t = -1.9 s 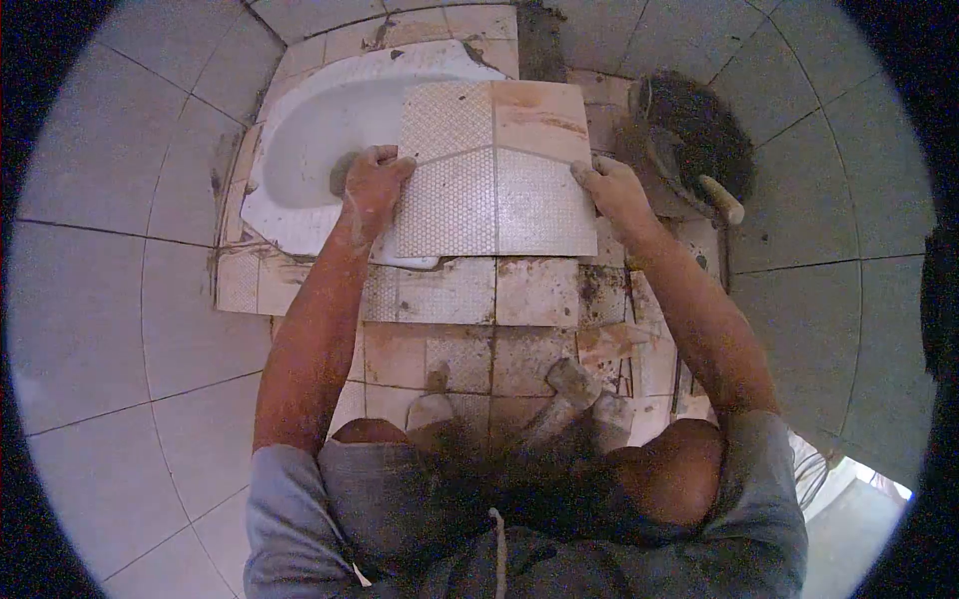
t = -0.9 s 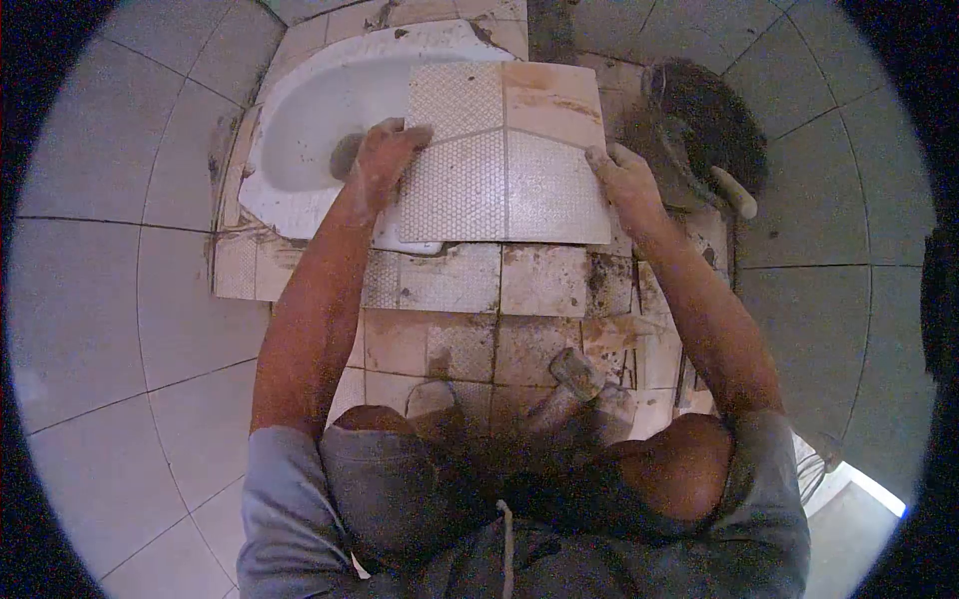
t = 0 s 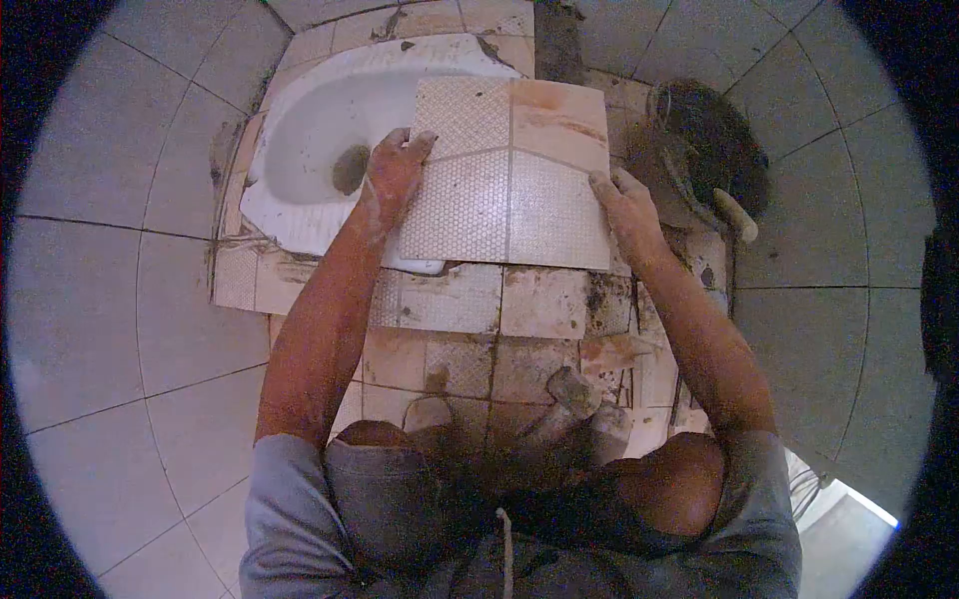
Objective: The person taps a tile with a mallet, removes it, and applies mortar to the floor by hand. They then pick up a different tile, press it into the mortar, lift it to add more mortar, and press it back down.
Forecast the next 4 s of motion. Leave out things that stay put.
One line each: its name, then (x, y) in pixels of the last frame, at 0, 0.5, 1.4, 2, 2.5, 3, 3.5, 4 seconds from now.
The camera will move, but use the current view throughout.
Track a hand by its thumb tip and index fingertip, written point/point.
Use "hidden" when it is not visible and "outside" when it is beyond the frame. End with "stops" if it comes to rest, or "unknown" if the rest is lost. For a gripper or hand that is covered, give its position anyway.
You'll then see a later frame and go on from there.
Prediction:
patterned ceramic tile with reddish-brown back: (509, 171) (509, 170) (723, 338) (602, 170) (524, 166) (517, 167) (509, 171) (509, 172)
left hand: (434, 132)/(413, 134) (452, 133)/(407, 129) (703, 344)/(740, 296) (475, 125)/(500, 147) (437, 163)/(425, 150) (432, 166)/(408, 160) (430, 157)/(397, 161) (433, 149)/(399, 157)
right hand: (593, 178)/(592, 184) (595, 177)/(592, 184) (811, 320)/(814, 299) (680, 189)/(682, 196) (610, 166)/(609, 182) (602, 169)/(603, 181) (589, 174)/(594, 181) (605, 242)/(610, 245)

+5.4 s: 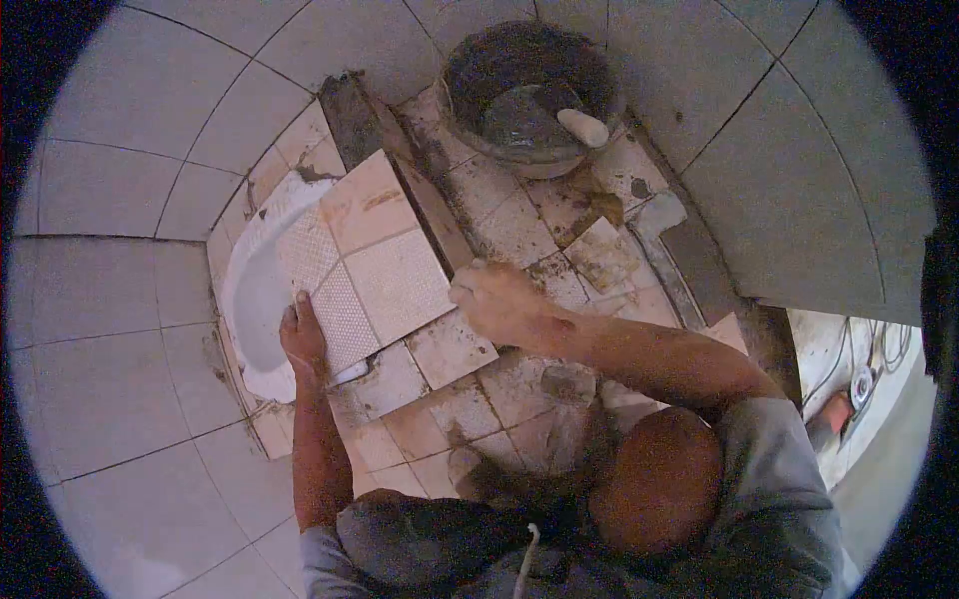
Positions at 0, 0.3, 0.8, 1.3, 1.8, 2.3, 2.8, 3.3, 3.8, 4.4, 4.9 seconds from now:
right hand: (467, 307)/(465, 300) (467, 308)/(463, 301) (460, 284)/(465, 284) (460, 300)/(459, 288) (458, 284)/(460, 286) (486, 277)/(487, 275) (501, 280)/(496, 274) (415, 227)/(432, 189) (395, 221)/(404, 182) (394, 220)/(400, 174) (343, 219)/(327, 194)

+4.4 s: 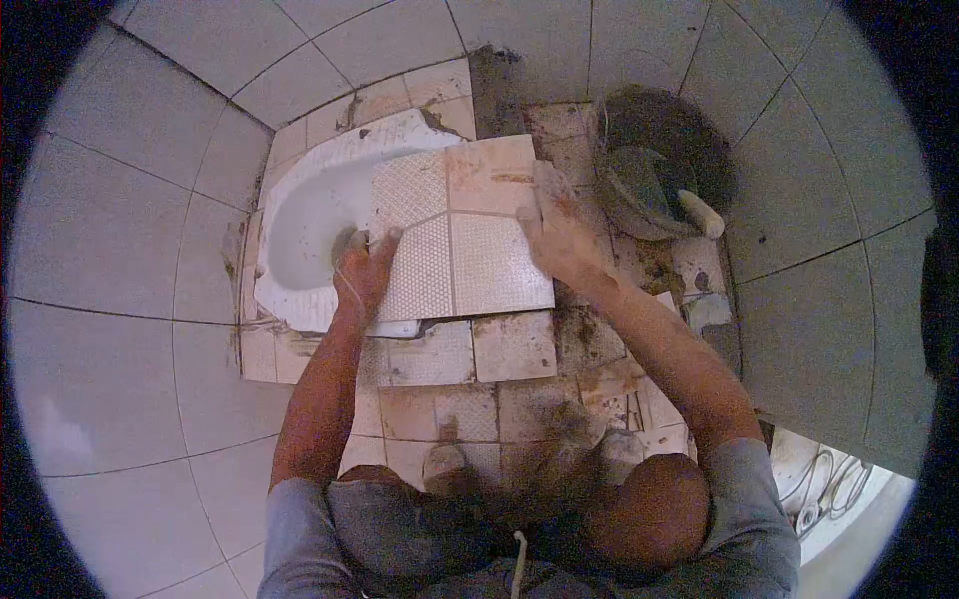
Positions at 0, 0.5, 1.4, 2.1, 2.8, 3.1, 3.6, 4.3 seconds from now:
patterned ceramic tile with reddish-brown back: (456, 228) (454, 228) (454, 228) (450, 220) (432, 147) (458, 199) (471, 223) (471, 235)
left hand: (395, 232)/(370, 239) (395, 234)/(364, 235) (399, 238)/(367, 239) (394, 233)/(365, 239) (343, 170)/(351, 172) (391, 214)/(365, 210) (409, 229)/(382, 238) (411, 240)/(379, 247)
right hand: (525, 208)/(545, 171) (467, 181)/(460, 149) (468, 195)/(467, 165) (532, 214)/(542, 206) (535, 112)/(540, 107) (555, 197)/(563, 190) (556, 223)/(562, 221) (557, 239)/(563, 231)

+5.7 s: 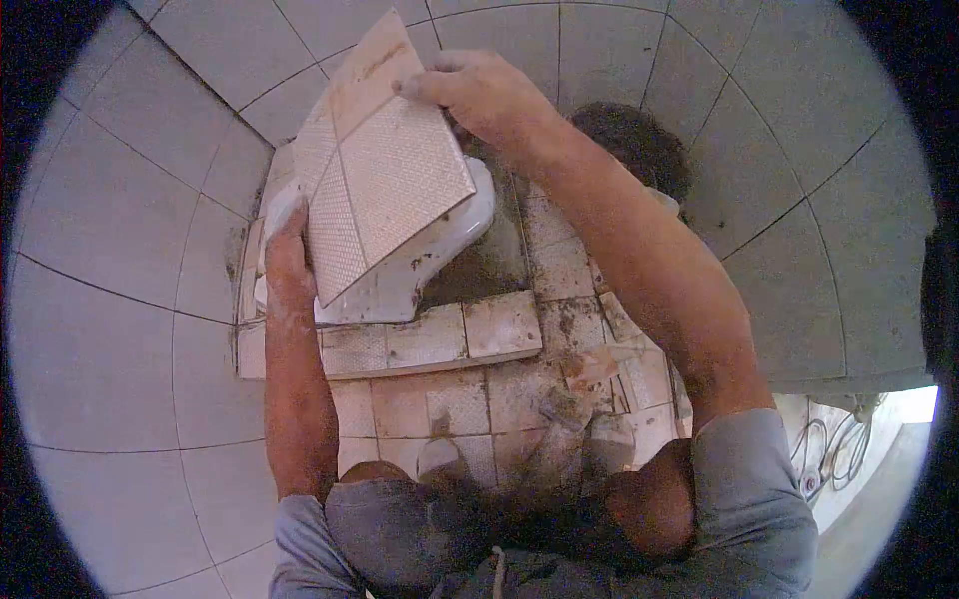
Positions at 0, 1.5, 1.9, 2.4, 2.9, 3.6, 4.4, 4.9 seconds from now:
patterned ceramic tile with reddish-brown back: (367, 157) (241, 249) (232, 277) (200, 326) (210, 300) (226, 309) (216, 337) (219, 339)
left hand: (301, 200)/(319, 192) (307, 230)/(345, 219) (271, 252)/(302, 234) (236, 300)/(265, 284) (253, 283)/(287, 275) (266, 278)/(303, 263) (247, 306)/(287, 296) (256, 306)/(294, 293)
right hand: (402, 88)/(405, 104) (507, 213)/(489, 191) (621, 164)/(616, 160) (601, 175)/(605, 176) (603, 192)/(595, 191) (579, 132)/(566, 121) (491, 162)/(477, 138) (500, 200)/(484, 160)

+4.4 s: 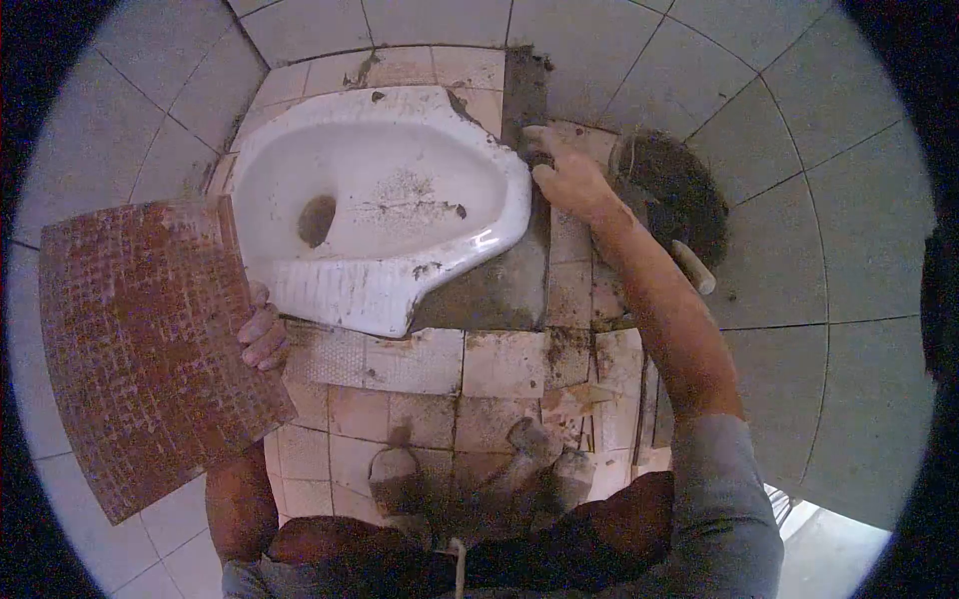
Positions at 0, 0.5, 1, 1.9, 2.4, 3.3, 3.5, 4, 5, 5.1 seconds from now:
patterned ceramic tile with reddish-brown back: (159, 349) (162, 352) (161, 360) (172, 342) (176, 347) (168, 362) (170, 362) (173, 361) (169, 366) (169, 368)
left hand: (199, 301)/(253, 299) (211, 302)/(263, 297) (211, 307)/(265, 306) (237, 298)/(285, 299) (232, 312)/(285, 306) (228, 315)/(280, 319) (228, 313)/(280, 317) (231, 320)/(286, 320) (229, 336)/(279, 335) (228, 337)/(279, 337)
right hand: (543, 172)/(531, 134) (542, 222)/(536, 167) (526, 272)/(522, 214) (630, 221)/(625, 215) (660, 206)/(656, 201) (537, 181)/(531, 138) (540, 200)/(533, 156) (541, 238)/(530, 186) (467, 337)/(426, 286) (452, 342)/(421, 294)

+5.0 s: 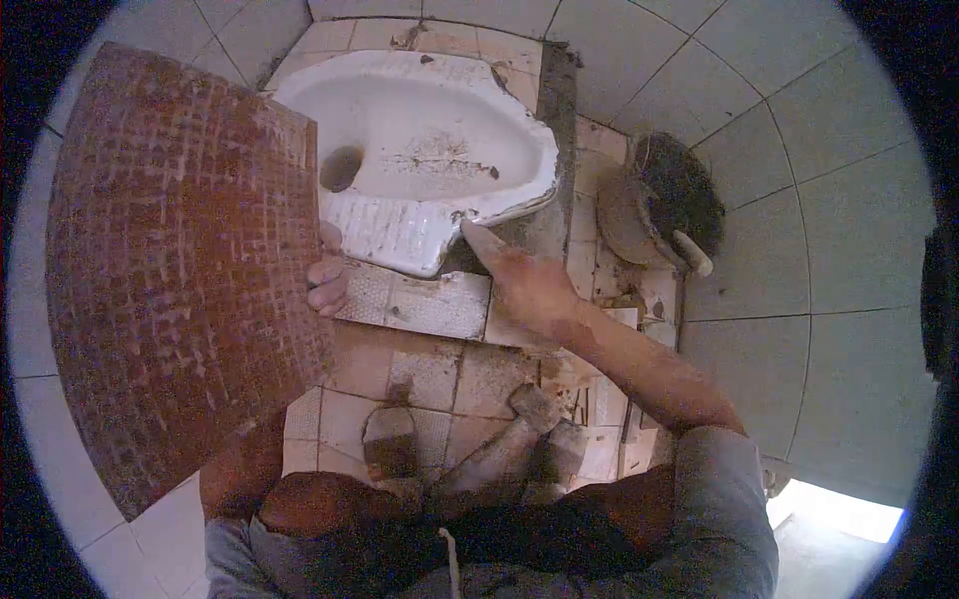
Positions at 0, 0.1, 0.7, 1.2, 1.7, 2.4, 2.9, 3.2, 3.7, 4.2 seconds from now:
patterned ceramic tile with reddish-brown back: (190, 262) (191, 263) (186, 272) (207, 262) (217, 252) (187, 276) (187, 278) (197, 270) (208, 263) (227, 252)
left hand: (266, 241)/(330, 241) (266, 239)/(331, 242) (269, 241)/(331, 239) (281, 229)/(343, 234) (285, 238)/(346, 243) (269, 243)/(279, 233) (269, 231)/(331, 228) (286, 224)/(342, 233) (300, 231)/(353, 237) (315, 226)/(369, 235)
right hand: (504, 277)/(472, 224) (489, 280)/(464, 232) (571, 215)/(578, 170) (637, 217)/(637, 216) (653, 210)/(650, 208) (460, 283)/(425, 244) (483, 272)/(452, 227) (484, 281)/(450, 239) (522, 262)/(490, 212) (484, 290)/(448, 243)

